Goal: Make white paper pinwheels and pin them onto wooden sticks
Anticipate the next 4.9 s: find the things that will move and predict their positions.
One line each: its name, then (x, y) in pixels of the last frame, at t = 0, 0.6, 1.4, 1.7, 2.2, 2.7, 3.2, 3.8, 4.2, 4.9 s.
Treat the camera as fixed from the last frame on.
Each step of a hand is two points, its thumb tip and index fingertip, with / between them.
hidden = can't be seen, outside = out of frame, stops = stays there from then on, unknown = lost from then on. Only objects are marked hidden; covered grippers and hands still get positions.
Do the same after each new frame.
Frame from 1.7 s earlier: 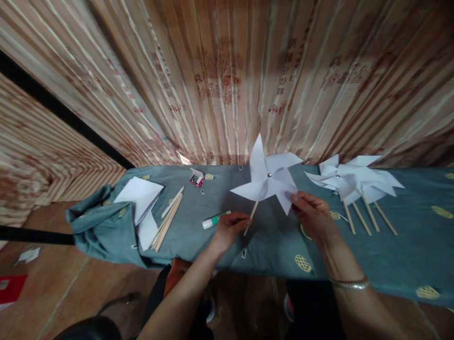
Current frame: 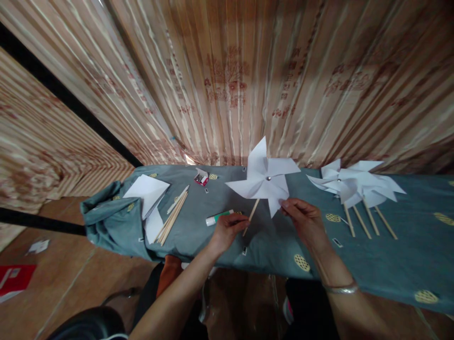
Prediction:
white paper pinwheel on a wooden stick: (267, 180) (268, 179) (267, 185) (265, 183) (272, 184) (270, 181) (276, 184) (279, 184) (268, 177) (275, 185)
left hand: (253, 222)/(250, 224) (252, 222)/(250, 222) (250, 227)/(247, 226) (251, 226)/(249, 225) (256, 228)/(255, 226) (257, 227)/(254, 225) (261, 229)/(258, 227) (265, 228)/(261, 227) (260, 223)/(257, 220) (262, 229)/(258, 229)
right hand: (283, 203)/(282, 205) (287, 210)/(284, 214) (290, 202)/(291, 204) (278, 209)/(280, 213) (265, 215)/(263, 217) (304, 197)/(301, 199) (293, 202)/(290, 202) (275, 211)/(272, 214) (275, 213)/(276, 223) (305, 198)/(302, 201)

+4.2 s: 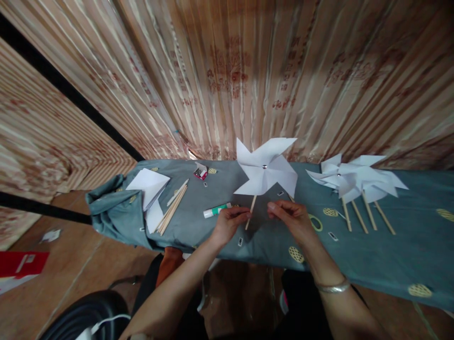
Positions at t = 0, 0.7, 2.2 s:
white paper pinwheel on a wooden stick: (264, 170) (270, 178) (267, 175)
right hand: (268, 205)/(269, 215) (298, 191)/(297, 194) (320, 184)/(317, 183)

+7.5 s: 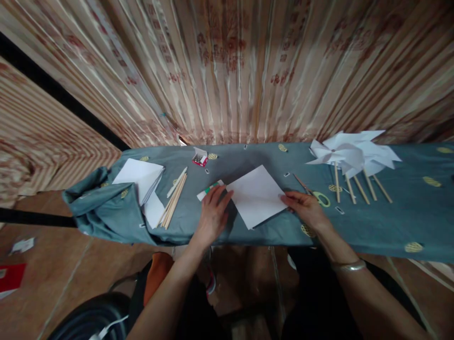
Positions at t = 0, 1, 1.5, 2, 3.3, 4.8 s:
left hand: (224, 210)/(232, 192) (256, 227)/(261, 208) (265, 247)/(259, 216) (264, 244)/(258, 214) (261, 244)/(258, 214) (234, 249)/(234, 223)
right hand: (281, 197)/(279, 198) (270, 199)/(268, 200) (266, 197)/(264, 199) (267, 196)/(265, 200) (262, 207)/(268, 189) (279, 208)/(278, 201)

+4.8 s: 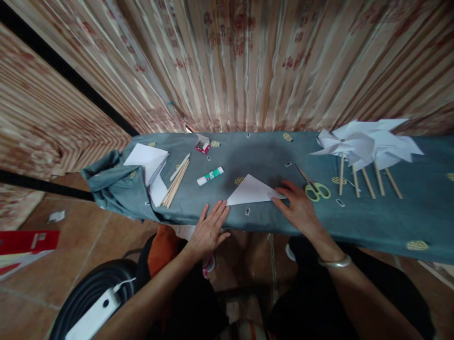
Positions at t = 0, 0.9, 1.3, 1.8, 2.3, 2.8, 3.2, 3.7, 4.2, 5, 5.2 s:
square white paper sheet: (252, 192) (260, 180) (255, 188) (253, 198) (254, 194) (247, 194) stops
left hand: (228, 231)/(229, 208) (254, 206)/(271, 194) (248, 204)/(253, 206) (239, 215)/(242, 213) (243, 212)/(253, 200) (256, 230)/(256, 206) (257, 230)/(255, 205) (257, 229)/(255, 204) (255, 230)/(254, 205) (252, 227)/(254, 204) (252, 227)/(254, 205)
right hand: (275, 196)/(275, 190) (272, 205)/(269, 206) (278, 203)/(262, 193) (275, 212)/(269, 211) (270, 198)/(271, 200) (266, 193)/(267, 197) (265, 192)/(267, 196) (265, 191)/(267, 196) (262, 195)/(264, 189) (284, 200)/(288, 183) (275, 209)/(263, 199)

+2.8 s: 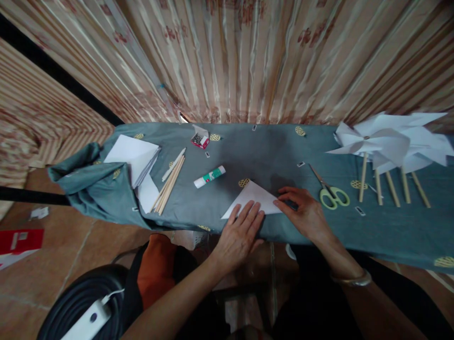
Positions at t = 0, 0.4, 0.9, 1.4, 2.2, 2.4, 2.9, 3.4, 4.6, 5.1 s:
square white paper sheet: (253, 199) (253, 199) (253, 199) (253, 198) (255, 200) (255, 200) (254, 201) (255, 202) (257, 206) (275, 192)
left hand: (263, 241)/(263, 214) (264, 242)/(263, 212) (264, 240)/(262, 211) (262, 240)/(261, 211) (258, 236)/(261, 211) (257, 235)/(261, 211) (222, 240)/(227, 217) (219, 241)/(224, 217) (221, 241)/(223, 218) (220, 234)/(216, 207)
right hand: (276, 199)/(276, 202) (275, 197)/(276, 201) (275, 196)/(276, 201) (271, 201)/(273, 194) (296, 207)/(302, 188) (286, 219)/(272, 206) (281, 225)/(265, 214) (283, 208)/(279, 201) (278, 220)/(278, 212) (301, 215)/(299, 212)

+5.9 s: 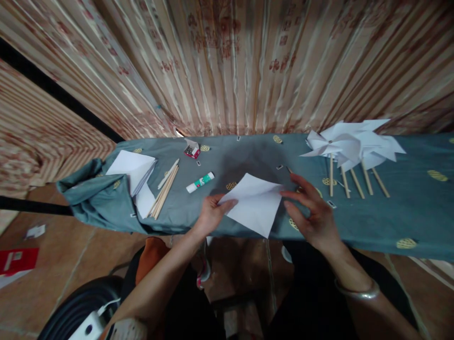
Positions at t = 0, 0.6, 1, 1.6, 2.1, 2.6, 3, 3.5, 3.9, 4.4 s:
square white paper sheet: (255, 202) (252, 200) (250, 198) (252, 171) (241, 149) (242, 150) (253, 159) (256, 161) (256, 161) (259, 166)
scissors with light green handles: (302, 185) (302, 185) (302, 185) (299, 185) (288, 201) (293, 202) (280, 213) stops
left hand: (238, 202)/(234, 205) (238, 198)/(233, 204) (235, 196)/(228, 203) (235, 174)/(232, 178) (226, 157)/(223, 161) (226, 157)/(223, 163) (237, 163)/(231, 171) (239, 167)/(233, 175) (239, 166)/(233, 174) (240, 170)/(234, 178)
right hand: (287, 204)/(277, 197) (269, 210)/(252, 202) (263, 214)/(248, 208) (302, 191)/(302, 188) (292, 206)/(283, 200) (299, 206)/(285, 202) (279, 224)/(265, 211) (280, 222)/(266, 211) (276, 223)/(265, 211) (275, 222)/(263, 211)

